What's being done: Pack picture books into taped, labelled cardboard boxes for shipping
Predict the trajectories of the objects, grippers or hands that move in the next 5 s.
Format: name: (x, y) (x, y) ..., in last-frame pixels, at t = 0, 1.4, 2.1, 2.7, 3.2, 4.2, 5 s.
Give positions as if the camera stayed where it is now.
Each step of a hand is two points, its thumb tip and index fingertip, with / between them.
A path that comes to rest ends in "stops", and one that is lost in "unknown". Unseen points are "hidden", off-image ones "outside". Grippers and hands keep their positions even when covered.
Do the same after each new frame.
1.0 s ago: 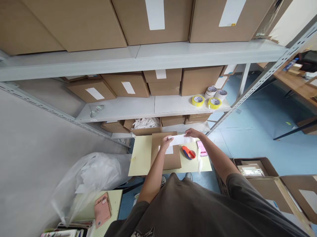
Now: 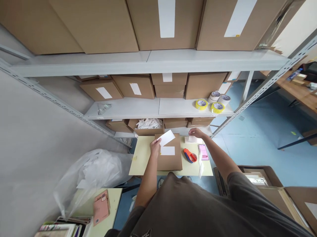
white shipping label: (166, 138) (165, 145) (173, 158) (178, 158) (179, 157) (178, 154) (172, 145)
left hand: (163, 138)/(161, 140) (168, 149)/(163, 142) (177, 156)/(176, 155) (181, 157)/(181, 156) (181, 156)/(182, 154) (181, 152)/(181, 152) (169, 143)/(167, 146)
right hand: (188, 135)/(190, 135) (171, 151)/(171, 153) (178, 157)/(176, 158) (182, 159)/(180, 159) (183, 157)/(181, 157) (182, 154)/(181, 155) (195, 154)/(195, 156)

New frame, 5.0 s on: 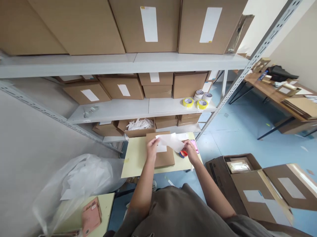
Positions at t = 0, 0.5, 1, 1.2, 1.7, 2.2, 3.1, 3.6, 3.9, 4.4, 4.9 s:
taped cardboard box: (160, 151) (160, 151) (160, 151) (160, 151) (160, 151) (160, 151) (160, 151) (157, 150) (153, 149) (148, 152) (157, 148)
white shipping label: (163, 140) (134, 138) (123, 147) (137, 138) (163, 144) (169, 154) (169, 154) (165, 156) (148, 159) hidden hidden
label backing paper: (176, 144) (148, 133) hidden hidden hidden hidden hidden hidden hidden hidden hidden
left hand: (160, 138)/(159, 142) (130, 138)/(133, 142) (123, 147)/(126, 149) (138, 143)/(139, 145) (160, 146)/(160, 148) (166, 154)/(166, 157) (165, 157)/(166, 150) (151, 159)/(149, 153) (144, 157)/(143, 154) (145, 158)/(144, 154) (150, 159)/(146, 149)
right hand: (184, 145)/(185, 147) (147, 132)/(152, 134) (138, 128)/(140, 131) (143, 139)/(144, 144) (166, 148)/(166, 149) (171, 159)/(174, 156) (172, 168)/(171, 160) (166, 162)/(170, 156) (150, 170)/(152, 159) (157, 160)/(159, 154) (160, 164)/(164, 156)

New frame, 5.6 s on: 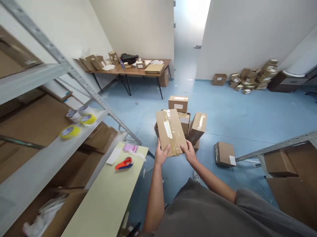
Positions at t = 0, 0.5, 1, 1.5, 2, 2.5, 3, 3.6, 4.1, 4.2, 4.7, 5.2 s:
taped cardboard box: (171, 132) (226, 121) (221, 124) (221, 124) hidden hidden hidden hidden hidden hidden hidden hidden
orange and blue tape dispenser: (124, 164) (124, 164) (124, 164) (124, 164) (124, 164) (124, 164) (124, 164) (130, 165) (103, 163) (94, 162) (83, 159) (78, 162)
used-up white tape roll: (128, 161) (128, 161) (128, 161) (128, 161) (128, 161) (128, 161) (131, 161) (134, 161) (109, 156) (101, 155) hidden hidden
left hand: (169, 146)/(160, 138) (225, 126)/(216, 119) unknown
right hand: (181, 145)/(183, 140) (236, 129)/(235, 128) (231, 127)/(232, 126) (211, 117)/(210, 114) (162, 142)/(159, 136) (122, 172)/(120, 165) (125, 160)/(123, 157) (131, 169)/(131, 167) unknown

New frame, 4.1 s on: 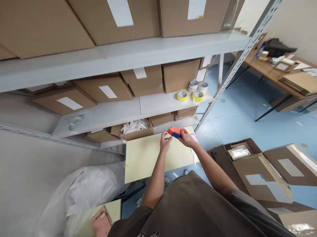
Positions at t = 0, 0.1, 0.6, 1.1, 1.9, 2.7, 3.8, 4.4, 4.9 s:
orange and blue tape dispenser: (179, 134) (178, 130) (181, 127) (177, 125) (171, 120) (173, 118) (176, 118) (174, 118) (177, 116)
used-up white tape roll: (185, 134) (185, 130) hidden hidden (169, 125) (170, 124) (173, 124) (170, 126) (172, 121)
left hand: (172, 136)/(166, 131) (173, 132)/(167, 125) (185, 135)/(181, 124) (174, 129)/(173, 122) (163, 124)/(165, 122) (166, 122)/(166, 121) (168, 123)/(170, 119) (169, 118)/(169, 116) (174, 123)/(171, 113)

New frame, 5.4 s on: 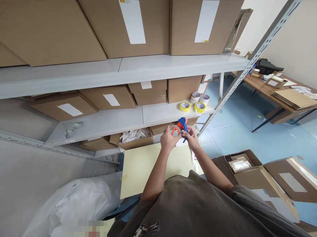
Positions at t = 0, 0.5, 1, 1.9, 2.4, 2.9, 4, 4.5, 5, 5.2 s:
left hand: (180, 135)/(171, 126) (180, 135)/(171, 126) (178, 137)/(173, 124) (177, 136)/(171, 123) (178, 135)/(170, 124) (179, 137)/(171, 126) (178, 141)/(173, 126) (179, 143)/(173, 126) (176, 140)/(172, 128) (176, 139)/(172, 128)

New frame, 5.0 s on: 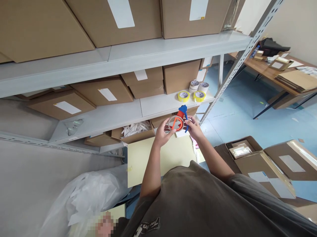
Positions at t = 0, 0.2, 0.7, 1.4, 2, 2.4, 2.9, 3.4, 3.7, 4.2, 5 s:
orange and blue tape dispenser: (181, 118) (180, 119) (180, 121) (179, 122) (178, 122) (177, 123) (177, 123) (184, 122) (185, 119) (191, 115) (207, 111)
used-up white tape roll: (176, 124) (176, 124) (176, 126) (174, 128) (173, 129) (173, 130) (172, 131) (169, 128) (167, 122) (169, 104) (165, 96)
left hand: (175, 129)/(171, 118) (175, 129)/(170, 118) (176, 131)/(171, 119) (173, 133)/(172, 124) (179, 134)/(172, 120) (177, 135)/(172, 123) (177, 135)/(172, 122) (174, 133)/(168, 119) (171, 127)/(164, 113) (172, 109)/(168, 101) (181, 101)/(183, 98)
right hand: (185, 120)/(187, 118) (185, 121)/(187, 118) (183, 122)/(185, 119) (183, 122)/(185, 121) (180, 124)/(180, 122) (179, 124)/(180, 122) (179, 124)/(179, 124) (186, 122)/(188, 121) (188, 121)/(189, 118) (191, 118)/(194, 113) (208, 113)/(209, 111)

